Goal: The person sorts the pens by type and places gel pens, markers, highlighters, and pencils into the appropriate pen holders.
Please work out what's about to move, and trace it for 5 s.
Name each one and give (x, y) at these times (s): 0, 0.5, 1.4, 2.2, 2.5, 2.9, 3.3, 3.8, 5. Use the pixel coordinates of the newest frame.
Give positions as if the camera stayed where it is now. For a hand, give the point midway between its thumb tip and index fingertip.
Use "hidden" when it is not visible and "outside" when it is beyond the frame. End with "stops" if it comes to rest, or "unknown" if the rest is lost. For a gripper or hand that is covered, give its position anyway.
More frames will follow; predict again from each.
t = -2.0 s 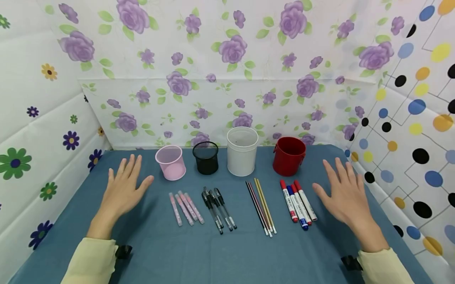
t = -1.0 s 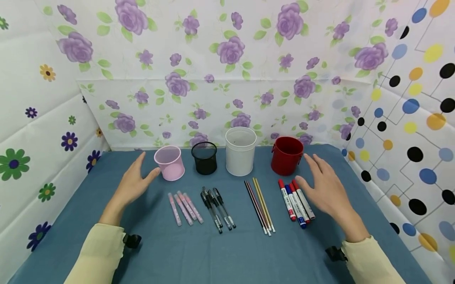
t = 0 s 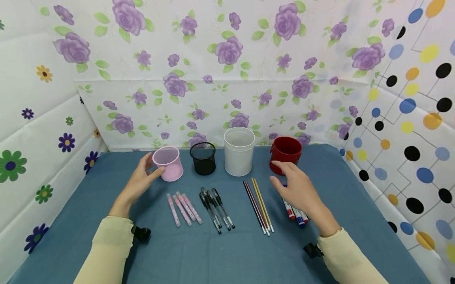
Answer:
right hand: (268, 170) (259, 172) (241, 173) (221, 179) (212, 182) (203, 185) (190, 189) (178, 194) (173, 211)

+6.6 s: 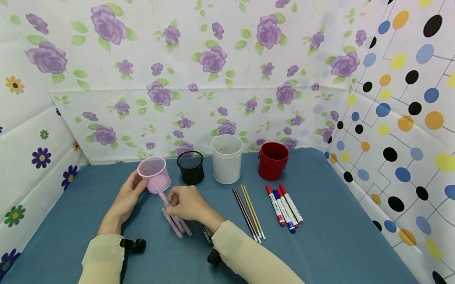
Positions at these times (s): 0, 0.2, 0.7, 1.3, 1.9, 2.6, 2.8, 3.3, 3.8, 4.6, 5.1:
pink highlighter: (168, 205) (174, 196) (176, 174) (178, 161) (168, 151) (158, 154) (156, 156) (157, 158) (157, 159) (154, 173) (154, 173)
right hand: (168, 205) (173, 194) (176, 176) (177, 160) (167, 151) (157, 154) (155, 156) (156, 158) (157, 159) (159, 158) (165, 158)

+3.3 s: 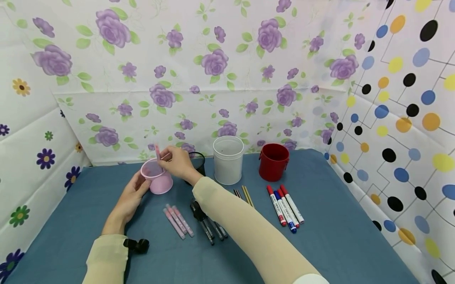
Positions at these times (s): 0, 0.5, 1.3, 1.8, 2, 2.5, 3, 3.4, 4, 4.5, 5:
pink highlighter: (159, 159) (160, 160) (157, 173) stops
right hand: (159, 159) (159, 159) (162, 158) (168, 159) (170, 164) (174, 184) (171, 205) (170, 212) (172, 221) (169, 223) (167, 225)

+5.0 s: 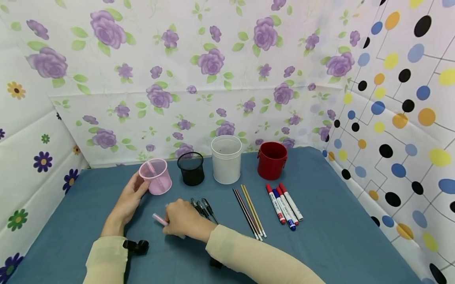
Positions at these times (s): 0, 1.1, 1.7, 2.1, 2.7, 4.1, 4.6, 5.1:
pink highlighter: (166, 224) (174, 186) (174, 165) (172, 157) (167, 152) (158, 161) (159, 163) (157, 172)
right hand: (166, 225) (172, 181) (172, 162) (171, 154) (166, 149) (157, 157) stops

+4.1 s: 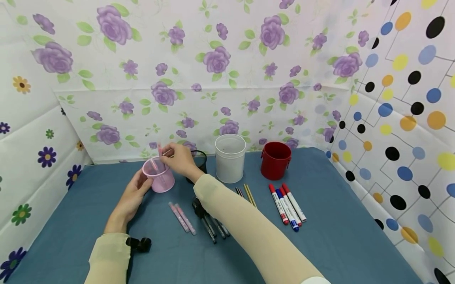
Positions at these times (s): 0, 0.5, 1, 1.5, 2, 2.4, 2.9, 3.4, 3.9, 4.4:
pink highlighter: (161, 159) (163, 161) (161, 170) stops
right hand: (161, 155) (161, 157) (162, 157) (165, 155) (175, 158) (177, 171) (179, 183) (178, 195) (176, 206) (176, 214)

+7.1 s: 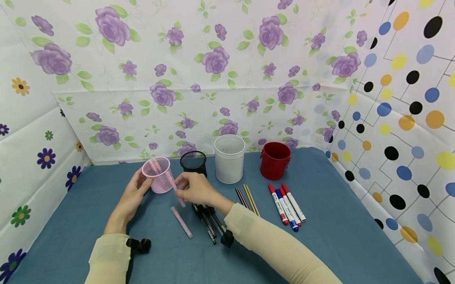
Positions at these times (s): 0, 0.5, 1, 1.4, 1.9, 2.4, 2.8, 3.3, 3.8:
pink highlighter: (176, 191) (175, 177) (171, 166) (169, 159) (167, 151) (164, 153) (162, 154) (162, 157) (161, 169)
right hand: (174, 188) (173, 173) (169, 163) (167, 156) (166, 150) (163, 150) (160, 153) stops

